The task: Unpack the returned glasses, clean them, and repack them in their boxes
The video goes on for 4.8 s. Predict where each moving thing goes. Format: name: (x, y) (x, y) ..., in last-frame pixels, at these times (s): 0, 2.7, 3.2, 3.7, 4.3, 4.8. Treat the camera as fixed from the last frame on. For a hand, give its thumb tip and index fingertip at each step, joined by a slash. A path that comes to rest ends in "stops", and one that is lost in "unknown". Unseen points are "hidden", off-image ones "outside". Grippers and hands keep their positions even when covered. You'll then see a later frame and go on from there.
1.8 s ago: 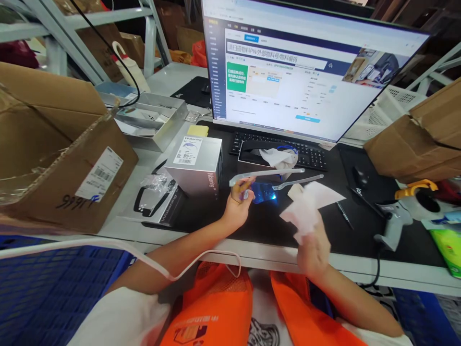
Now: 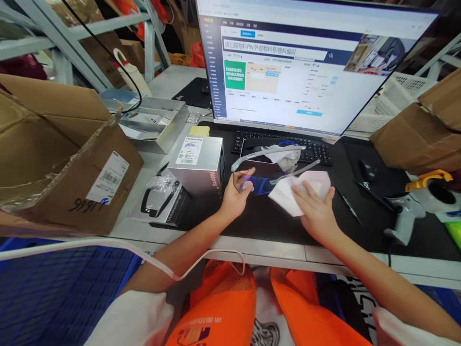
blue mirrored sunglasses with gray arms: (261, 184) (236, 186) (248, 175) (285, 141) (300, 162) (302, 161)
white cleaning tissue: (297, 191) (256, 177) (326, 146) (335, 161) (307, 166) (309, 172)
left hand: (253, 182)/(248, 177) (250, 185)/(249, 173) (255, 175)/(248, 168) (274, 152)/(269, 130) (281, 167)/(288, 149) (280, 162)/(289, 145)
right hand: (304, 205)/(289, 194) (266, 193)/(254, 174) (349, 141)/(320, 138) (356, 169)/(331, 165) (312, 188)/(298, 165) (329, 164)/(316, 139)

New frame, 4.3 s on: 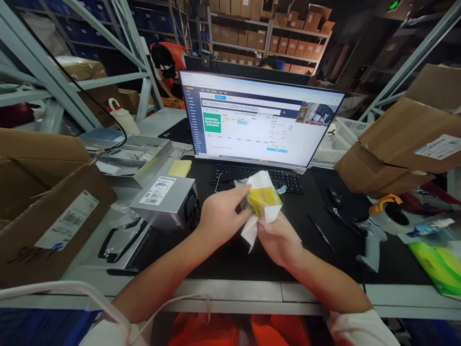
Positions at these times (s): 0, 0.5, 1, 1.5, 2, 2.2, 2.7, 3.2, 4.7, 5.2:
blue mirrored sunglasses with gray arms: (261, 198) (262, 197) (243, 183) (258, 214) (252, 235) (259, 237) (259, 225) (263, 235) (267, 234) (256, 198)
white cleaning tissue: (261, 204) (267, 208) (377, 186) (319, 177) (267, 201) (279, 191) (300, 176) (275, 190) (271, 191) (371, 186)
left hand: (245, 203)/(250, 187) (244, 199)/(250, 184) (238, 179)/(231, 169) (257, 208)/(268, 208) (257, 222)/(270, 230) (263, 227)/(275, 239) (260, 218)/(275, 224) (266, 225)/(277, 232) (267, 220)/(273, 224) (251, 199)/(247, 188)
right hand: (264, 224)/(255, 203) (280, 200)/(271, 179) (393, 203)/(376, 166) (295, 198)/(289, 181) (269, 227)/(262, 204) (268, 218)/(270, 201) (327, 177)/(307, 170) (267, 213)/(267, 195) (272, 210)/(275, 177) (408, 188)/(375, 158)

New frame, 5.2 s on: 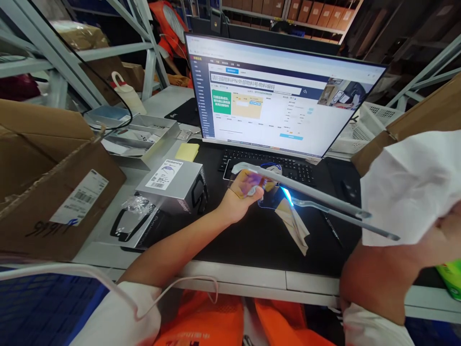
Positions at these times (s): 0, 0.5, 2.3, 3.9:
blue mirrored sunglasses with gray arms: (268, 188) (260, 183) (262, 182) (268, 217)
white cleaning tissue: (412, 185) hidden hidden (292, 183)
left hand: (263, 190)/(259, 177) (261, 186)/(247, 170) (260, 191)/(249, 172) (271, 208)/(283, 214)

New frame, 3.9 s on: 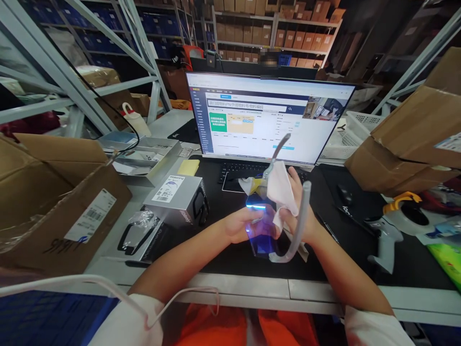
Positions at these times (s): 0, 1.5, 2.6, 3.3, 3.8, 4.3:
blue mirrored sunglasses with gray arms: (261, 221) (257, 225) (264, 230) (262, 225) (258, 229) (265, 227)
white cleaning tissue: (282, 189) (318, 178) (278, 184) (283, 180) (311, 179) (302, 183)
left hand: (263, 212)/(276, 218) (260, 221)/(275, 231) (268, 218)/(278, 227) (267, 216)/(276, 227) (261, 222)/(277, 230) (269, 219)/(281, 229)
right hand: (276, 212)/(267, 187) (301, 204)/(321, 172) (274, 207)/(266, 187) (276, 204)/(270, 186) (320, 194)/(306, 180) (292, 206)/(289, 177)

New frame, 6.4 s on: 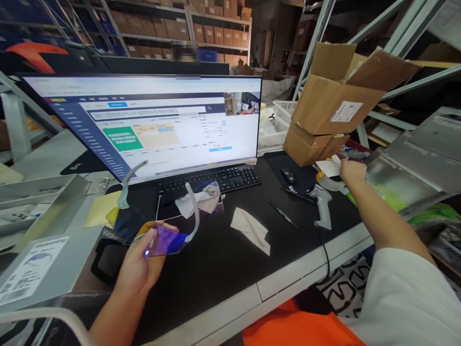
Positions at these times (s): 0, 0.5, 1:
left hand: (156, 227)/(159, 225) (155, 229)/(155, 225) (146, 231)/(146, 225)

